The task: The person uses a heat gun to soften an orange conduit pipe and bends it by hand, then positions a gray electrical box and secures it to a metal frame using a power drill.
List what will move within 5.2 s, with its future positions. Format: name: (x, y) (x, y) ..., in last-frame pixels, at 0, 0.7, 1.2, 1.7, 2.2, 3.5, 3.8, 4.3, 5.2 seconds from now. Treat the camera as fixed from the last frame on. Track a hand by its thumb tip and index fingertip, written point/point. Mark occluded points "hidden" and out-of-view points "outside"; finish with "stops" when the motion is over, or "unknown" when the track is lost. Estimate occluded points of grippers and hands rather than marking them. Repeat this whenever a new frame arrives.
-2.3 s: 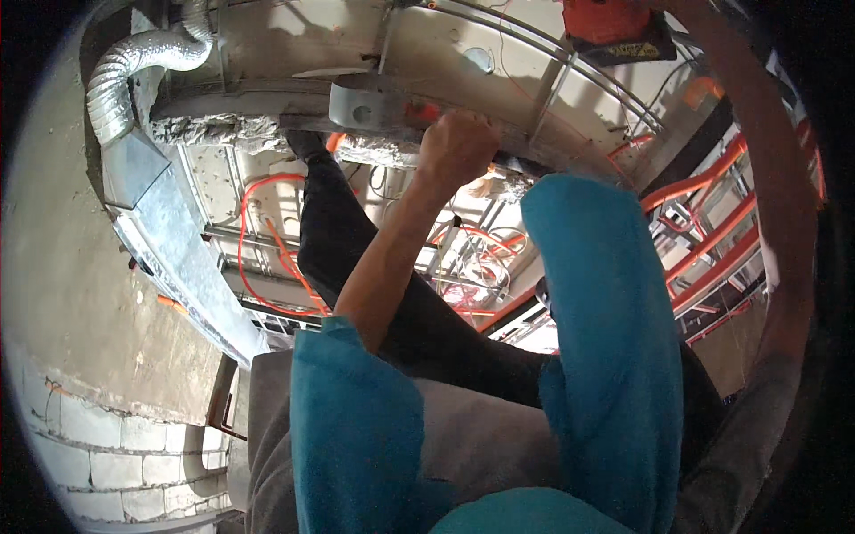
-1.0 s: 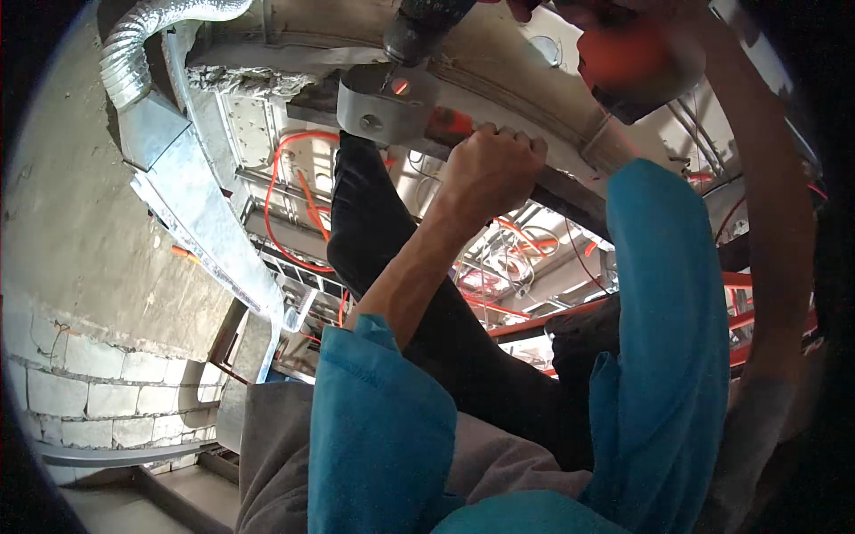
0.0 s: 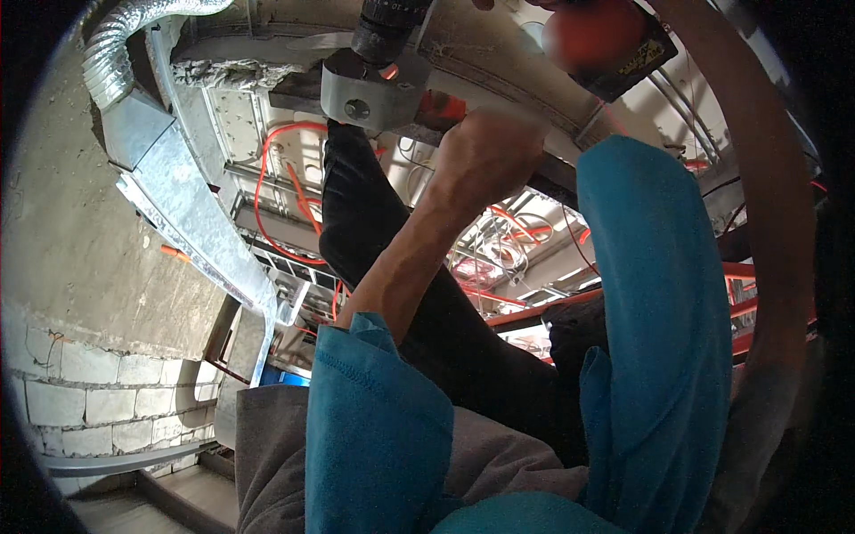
orange and black cordless drill: (581, 27) (589, 27) (590, 25) (591, 31) (585, 30) (594, 37) (594, 36) (597, 39) (590, 35)

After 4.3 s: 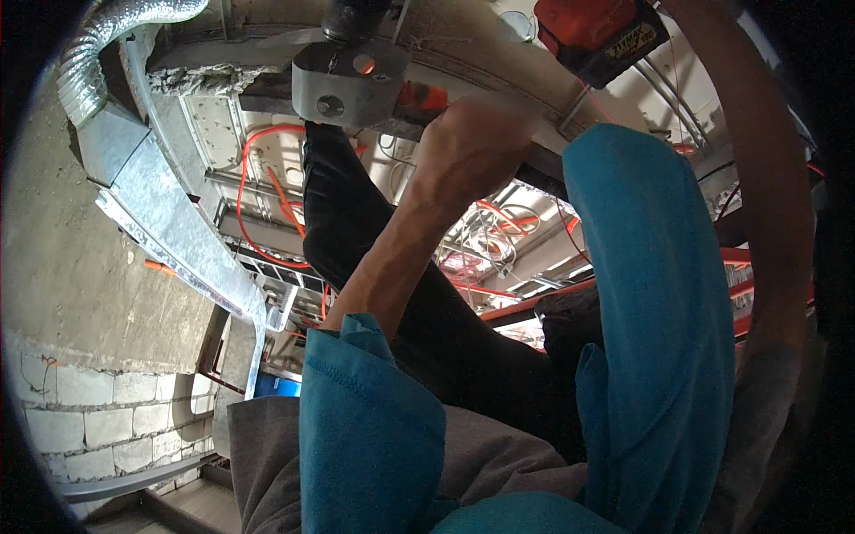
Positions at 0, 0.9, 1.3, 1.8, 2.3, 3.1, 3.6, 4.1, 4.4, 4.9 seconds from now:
orange and black cordless drill: (585, 21) (577, 17) (581, 22) (571, 20) (567, 12) (566, 6) (565, 10) (564, 1) (565, 8) (564, 10)

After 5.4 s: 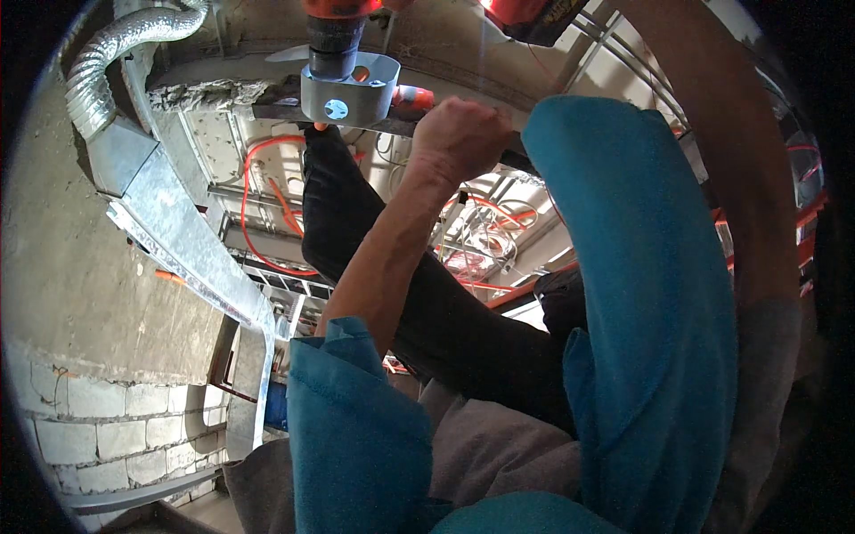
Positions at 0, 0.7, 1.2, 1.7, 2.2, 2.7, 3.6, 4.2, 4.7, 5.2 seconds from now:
orange and black cordless drill: (525, 13) (527, 14) (514, 14) outside outside outside outside outside outside outside
gray electrical box: (349, 92) (349, 92) (349, 92) (349, 92) (349, 92) (360, 75) (365, 89) (358, 92) stops
left hand: (491, 132)/(485, 130) (495, 131)/(486, 131) (498, 128)/(492, 131) (493, 132)/(483, 134) (526, 164)/(533, 128) (379, 119)/(341, 59) (401, 106)/(331, 54) (400, 114)/(323, 56) (391, 115)/(323, 57) (393, 119)/(326, 59)
right hand: (392, 9)/outside (393, 12)/outside (401, 20)/(415, 4) outside outside outside outside outside outside outside

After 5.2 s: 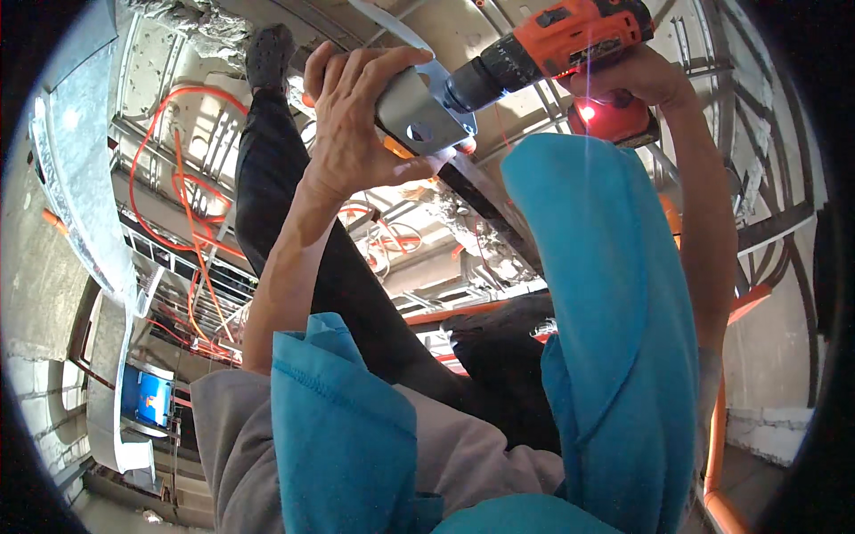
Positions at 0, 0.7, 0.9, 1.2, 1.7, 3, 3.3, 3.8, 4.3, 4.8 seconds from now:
orange and black cordless drill: (574, 37) (564, 24) (568, 21) (569, 21) (567, 29) (568, 39) (571, 41) (570, 50) stops
right hand: (580, 85)/(577, 70) (568, 75)/(574, 65) (577, 76)/(582, 66) (574, 68)/(574, 54) (578, 77)/(582, 65) (578, 95)/(574, 71) (579, 95)/(586, 79) (568, 98)/(562, 82) (573, 99)/(581, 73) (567, 107)/(558, 74)

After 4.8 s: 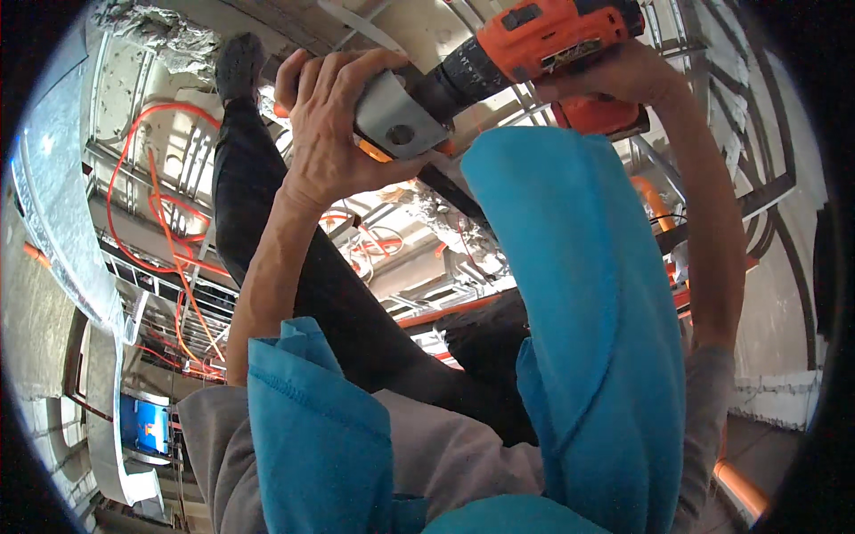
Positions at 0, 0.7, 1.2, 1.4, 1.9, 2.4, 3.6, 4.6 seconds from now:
right hand: (550, 98)/(538, 65) (550, 102)/(561, 87) (549, 105)/(543, 75) (554, 102)/(547, 73) (550, 104)/(543, 74) (551, 95)/(551, 74) (553, 100)/(545, 70) (538, 100)/(533, 67)

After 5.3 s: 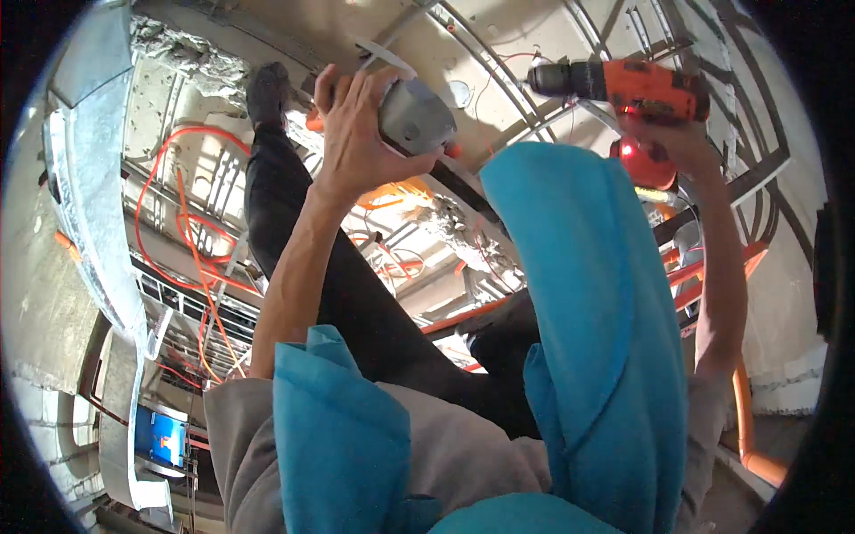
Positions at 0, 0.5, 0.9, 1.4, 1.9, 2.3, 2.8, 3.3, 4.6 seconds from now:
orange and black cordless drill: (639, 91) (571, 78) (548, 68) (547, 64) (525, 43) (500, 39) stops
right hand: (626, 119)/(634, 115) (556, 117)/(554, 104) (543, 109)/(538, 93) (540, 104)/(542, 93) (538, 79)/(536, 72) (514, 64)/(512, 53) (520, 74)/(514, 61) (516, 73)/(509, 60) (521, 74)/(515, 66)

